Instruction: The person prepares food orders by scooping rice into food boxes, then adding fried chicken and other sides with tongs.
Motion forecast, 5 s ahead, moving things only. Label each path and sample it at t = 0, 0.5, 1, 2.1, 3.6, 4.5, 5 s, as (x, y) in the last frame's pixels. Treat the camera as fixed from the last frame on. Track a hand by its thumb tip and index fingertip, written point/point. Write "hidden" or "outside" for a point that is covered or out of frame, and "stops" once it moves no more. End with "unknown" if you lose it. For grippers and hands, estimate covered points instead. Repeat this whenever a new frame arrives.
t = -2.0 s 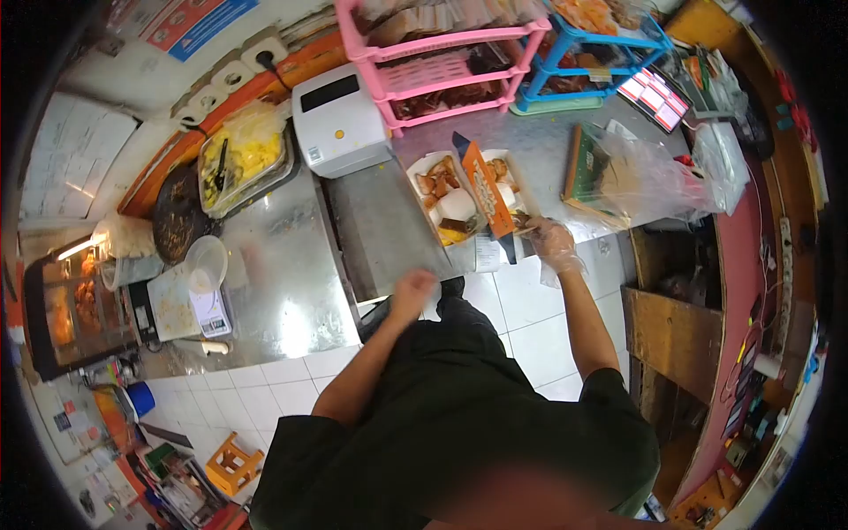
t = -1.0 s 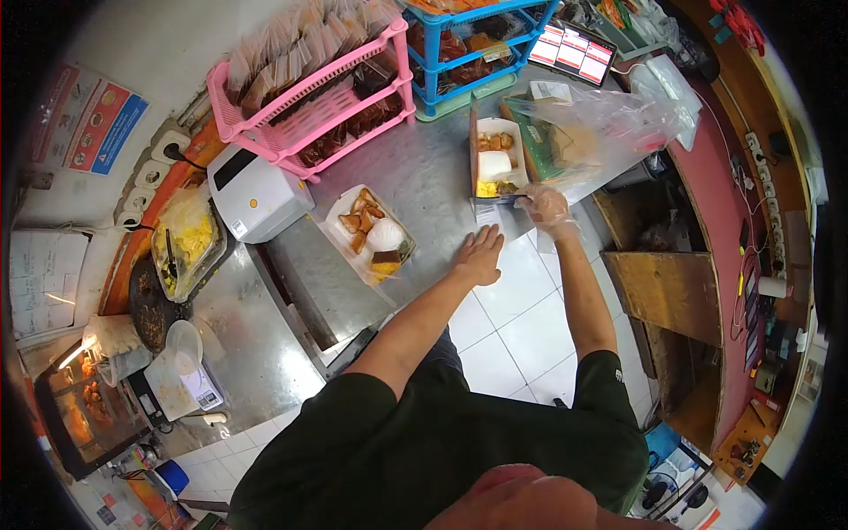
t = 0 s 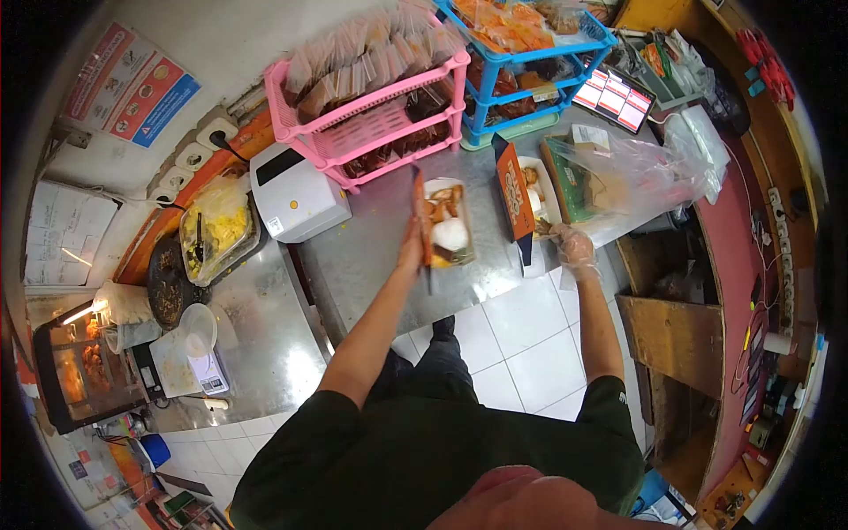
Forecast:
orange-lidded meal box: (443, 224) (468, 213) stops
long printed order receipt: hidden hidden hidden (73, 448) (109, 502) outside outside
left hand: (414, 220)/(420, 217) (402, 325)/(403, 300) (246, 467)/(250, 463) (76, 450)/(70, 447) (121, 505)/(102, 501) outside unknown
right hand: (561, 238)/(554, 233) (551, 329)/(560, 315) (287, 380)/(287, 365) (190, 412)/(193, 404) (282, 490)/(288, 487) (342, 492)/(345, 489) (352, 486)/(358, 483)

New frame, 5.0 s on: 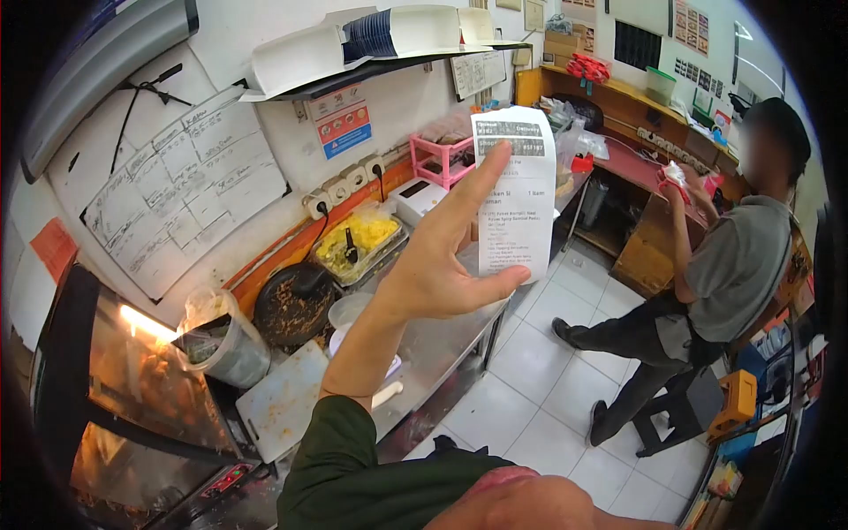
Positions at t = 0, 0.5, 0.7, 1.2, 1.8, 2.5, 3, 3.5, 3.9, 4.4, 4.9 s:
long printed order receipt: (514, 196) (523, 143) (522, 127) (512, 104) (501, 81) (569, 394) hidden hidden hidden hidden hidden
red and cream food box: hidden (478, 28) (478, 28) (485, 25) (568, 101) (495, 248) hidden hidden hidden hidden hidden
left hand: (522, 276)/(498, 143) (527, 169)/(528, 136) (532, 130)/(527, 124) (525, 59)/(523, 39) (507, 96)/(492, 71) (588, 381)/(547, 416) unknown
right hand: (548, 480)/(548, 478) (562, 257)/(562, 254) (542, 90)/(543, 82) (511, 26)/(509, 24) (596, 73)/(592, 67) (469, 227)/(459, 225) (350, 429)/(343, 429) outside outside outside unknown

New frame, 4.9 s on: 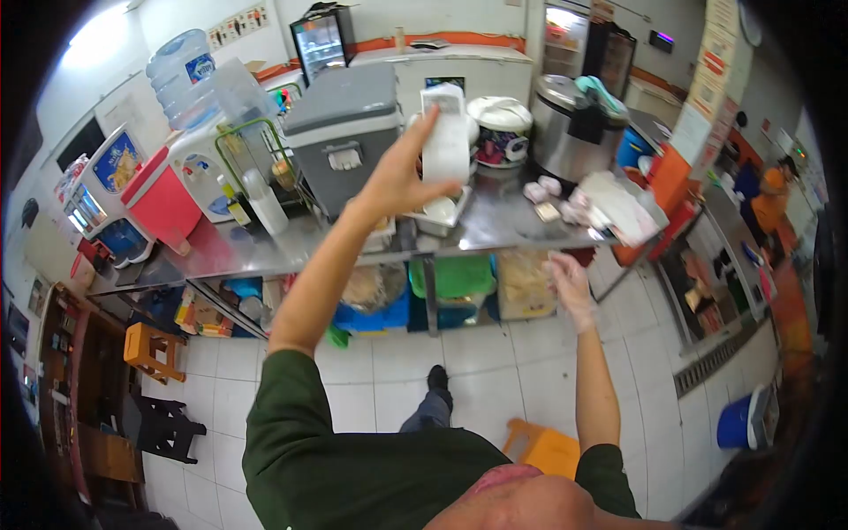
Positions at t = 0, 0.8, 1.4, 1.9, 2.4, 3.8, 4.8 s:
long printed order receipt: (445, 139) (416, 52) (397, 36) (380, 23) hidden hidden outside
gray cooler lid: (342, 98) (347, 78) (278, 115) (323, 71) hidden hidden hidden
white rice ball: hidden hidden (360, 131) (400, 230) (474, 413) hidden hidden
left hand: (452, 191)/(433, 108) (388, 77)/(406, 57) (295, 42)/(285, 21) (368, 59)/(377, 34) (476, 156)/(509, 162) unknown
right hand: (551, 270)/(550, 261) (445, 89)/(442, 83) (369, 155)/(362, 158) (409, 85)/(408, 67) (478, 408)/(485, 410) unknown

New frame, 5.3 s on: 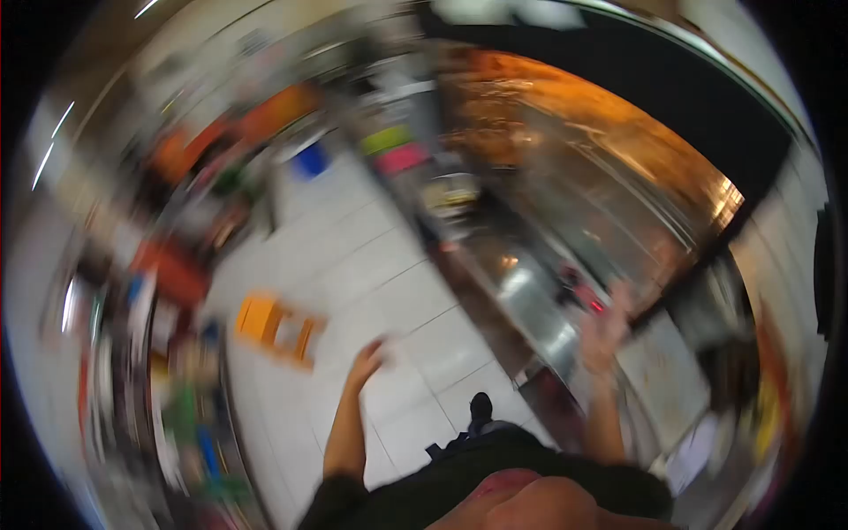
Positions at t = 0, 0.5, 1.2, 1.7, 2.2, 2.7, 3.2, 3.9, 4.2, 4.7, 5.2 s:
long printed order receipt: hidden hidden hidden hidden hidden (493, 282) (499, 302) (554, 426) (588, 507) outside outside
sliding glass warmer door: (623, 199) (637, 211) (616, 202) (597, 179) (544, 136) (521, 125) stops
fried chicken piece: hidden hidden hidden hidden hidden (647, 218) (670, 350) outside outside hidden hidden
left hand: (386, 357)/(393, 344) (377, 337)/(384, 341) (405, 284)/(408, 292) (439, 269)/(448, 270) (391, 328)/(399, 328) (475, 288)/(500, 264) (493, 296)/(523, 293) (537, 417)/(570, 417) (582, 500)/(607, 500) outside outside
right hand: (590, 313)/(618, 287) (632, 234)/(658, 243) (646, 235)/(667, 267) (611, 207)/(636, 225) (546, 206)/(582, 199) (641, 219)/(659, 226) (640, 210)/(659, 215) outside/(652, 529) unknown

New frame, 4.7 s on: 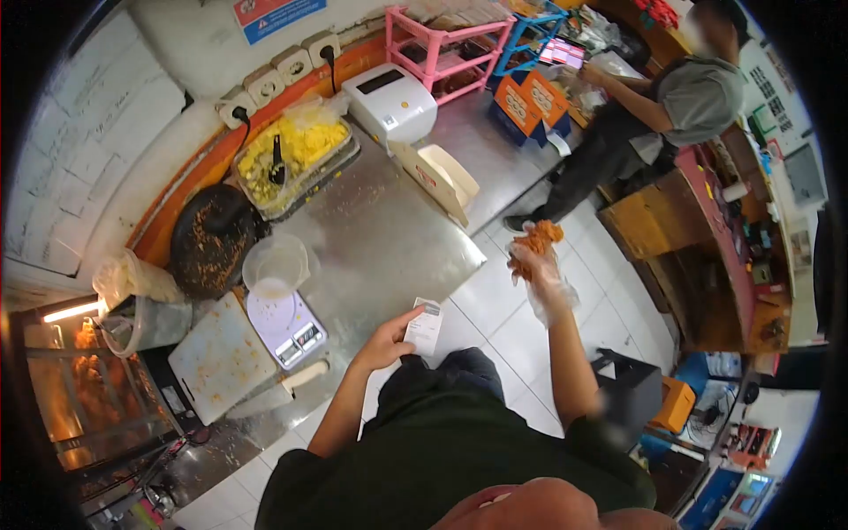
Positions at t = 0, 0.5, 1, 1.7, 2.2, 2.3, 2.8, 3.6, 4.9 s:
long printed order receipt: (424, 327) (437, 302) (449, 326) outside outside outside outside (178, 497) (370, 429)
fried chicken piece: (535, 244) (425, 160) (432, 166) hidden hidden hidden hidden hidden (438, 163)
left hand: (410, 350)/(421, 307) (455, 324)/(419, 298) (474, 342)/(422, 334) outside outside outside outside (198, 512)/(163, 493) (390, 448)/(340, 426)
right hand: (515, 248)/(521, 230) (437, 163)/(421, 150) (433, 169)/(423, 167) (344, 270)/(326, 256) (256, 413)/(238, 407) (231, 420)/(216, 414) (184, 450)/(173, 444) (104, 348)/(101, 324) (606, 146)/(605, 126)

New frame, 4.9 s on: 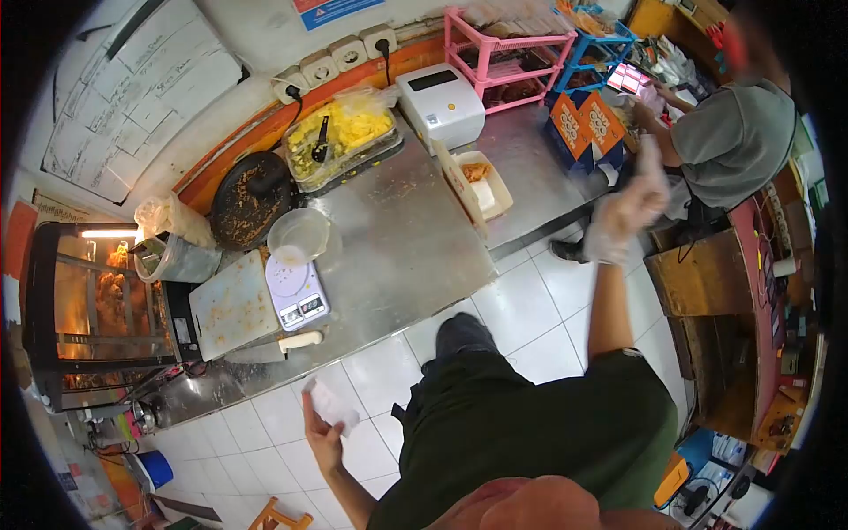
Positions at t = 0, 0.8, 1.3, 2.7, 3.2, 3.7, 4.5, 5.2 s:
long printed order receipt: (333, 404) (432, 346) (320, 311) (265, 278) (265, 274) (262, 277) (264, 274) (290, 259)
black serving spoon: (321, 140) (321, 140) (320, 148) (308, 128) (298, 153) (309, 156) (305, 167) (407, 128)
scoop of scrambled egg: hidden hidden hidden hidden hidden (310, 168) (303, 172) (399, 126)
left hand: (343, 426)/(308, 392) (458, 362)/(400, 343) (336, 332)/(300, 307) (265, 298)/(258, 268) (264, 295)/(257, 263) (262, 298)/(254, 265) (263, 295)/(255, 262) (292, 281)/(285, 220)
right hand: (629, 177)/(634, 155) (380, 133)/(373, 130) (325, 140)/(322, 137) (307, 135)/(307, 119) (296, 161)/(302, 159) (314, 163)/(314, 155) (300, 184)/(310, 160) (388, 134)/(400, 132)

